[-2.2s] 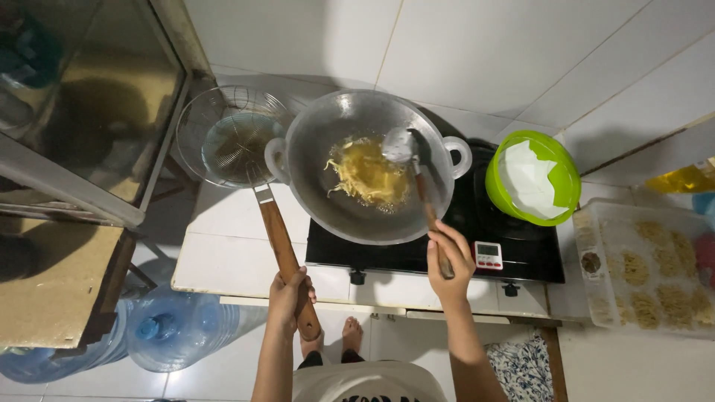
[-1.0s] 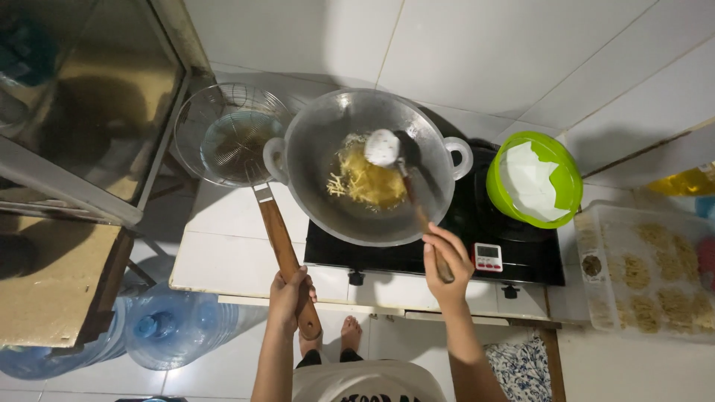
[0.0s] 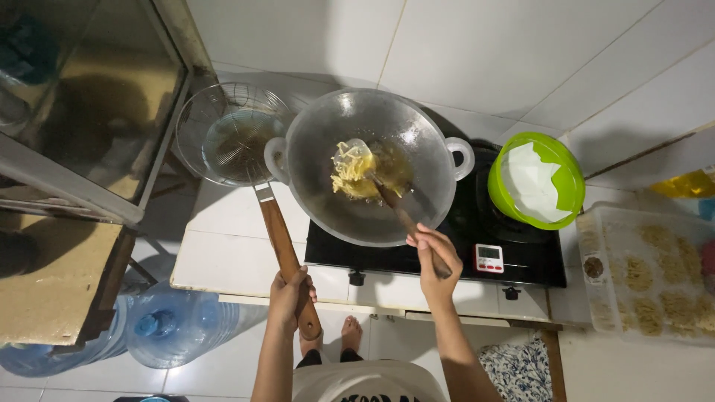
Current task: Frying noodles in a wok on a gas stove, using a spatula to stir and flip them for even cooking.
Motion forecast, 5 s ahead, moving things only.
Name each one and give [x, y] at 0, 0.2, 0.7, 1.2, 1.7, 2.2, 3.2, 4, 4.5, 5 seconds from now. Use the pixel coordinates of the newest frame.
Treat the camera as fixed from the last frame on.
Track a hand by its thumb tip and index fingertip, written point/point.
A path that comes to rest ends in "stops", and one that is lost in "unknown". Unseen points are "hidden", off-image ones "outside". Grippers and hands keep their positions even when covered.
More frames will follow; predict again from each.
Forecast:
slotted metal spatula with wooden handle: [393, 203] [395, 200] [419, 204] [396, 211] [429, 186] [394, 196] [409, 220] [426, 196] [400, 202] [386, 202]
right hand: [421, 243]/[416, 236] [417, 250]/[412, 242] [431, 240]/[429, 235] [422, 248]/[418, 238] [432, 227]/[431, 217] [422, 223]/[418, 216] [429, 246]/[425, 240] [430, 244]/[427, 233] [418, 231]/[413, 226] [412, 250]/[405, 243]

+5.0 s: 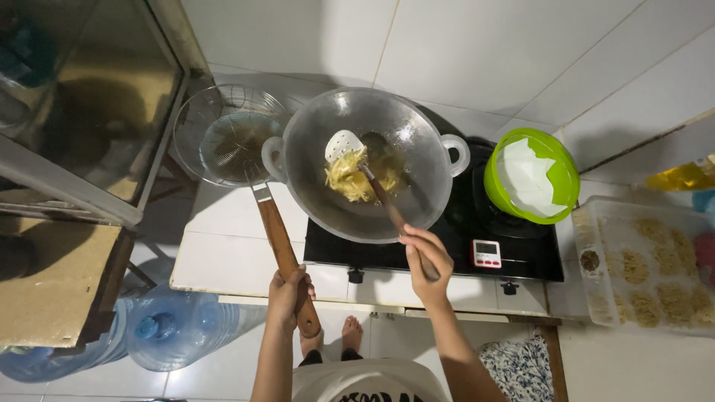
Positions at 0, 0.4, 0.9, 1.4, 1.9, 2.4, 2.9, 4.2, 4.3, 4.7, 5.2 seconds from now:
slotted metal spatula with wooden handle: [383, 199] [428, 195] [401, 217] [397, 200] [419, 197] [392, 204] [431, 195] [432, 206] [417, 210] [421, 193] [385, 193]
right hand: [409, 246]/[403, 239] [428, 240]/[424, 231] [428, 237]/[420, 231] [414, 252]/[407, 243] [427, 235]/[423, 228] [417, 234]/[411, 229] [432, 240]/[428, 231] [426, 244]/[421, 238] [426, 245]/[420, 239] [422, 232]/[418, 224] [412, 222]/[406, 213]

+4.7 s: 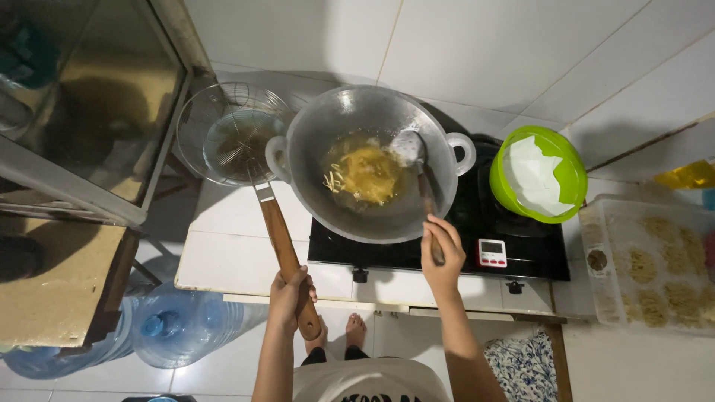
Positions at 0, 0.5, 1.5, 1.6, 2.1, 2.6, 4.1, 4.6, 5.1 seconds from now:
slotted metal spatula with wooden handle: [427, 192] [390, 192] [404, 215] [400, 217] [402, 211] [426, 195] [404, 207] [393, 213] [398, 204]
right hand: [427, 232]/[424, 223] [417, 221]/[412, 213] [425, 240]/[419, 236] [425, 239]/[417, 235] [432, 238]/[424, 233] [427, 240]/[422, 232] [422, 227]/[419, 223] [410, 239]/[406, 232] [418, 243]/[415, 233]

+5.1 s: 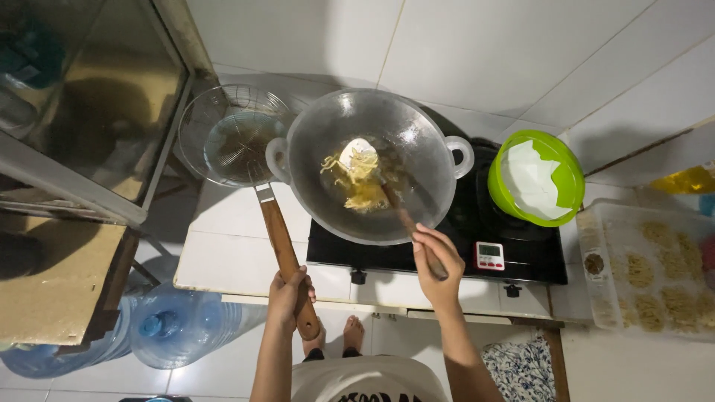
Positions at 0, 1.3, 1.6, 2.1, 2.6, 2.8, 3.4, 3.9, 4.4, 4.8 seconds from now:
slotted metal spatula with wooden handle: [398, 205] [404, 212] [422, 191] [402, 193] [400, 192] [412, 187] [403, 216] [405, 214] [409, 197] [426, 196]
right hand: [417, 245]/[414, 234] [437, 244]/[432, 236] [431, 243]/[428, 231] [420, 221]/[417, 215] [424, 232]/[420, 222] [427, 237]/[423, 227] [427, 238]/[421, 233] [434, 231]/[428, 224] [428, 244]/[424, 233] [436, 235]/[434, 227]

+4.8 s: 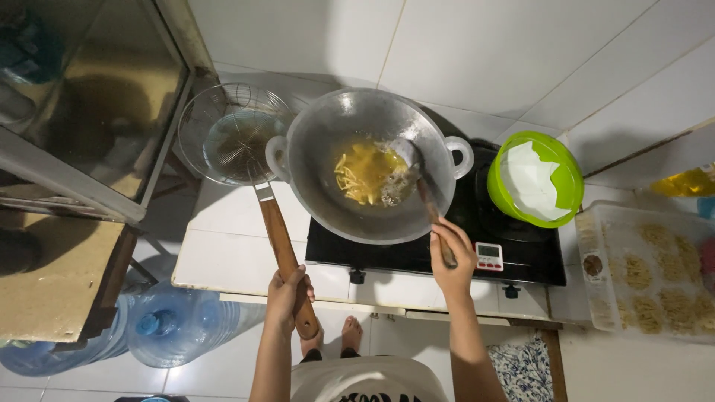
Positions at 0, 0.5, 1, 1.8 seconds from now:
slotted metal spatula with wooden handle: [425, 195] [396, 221] [409, 196] [399, 205]
batch of yellow noodles: [363, 174] [347, 180] [358, 177] [352, 172]

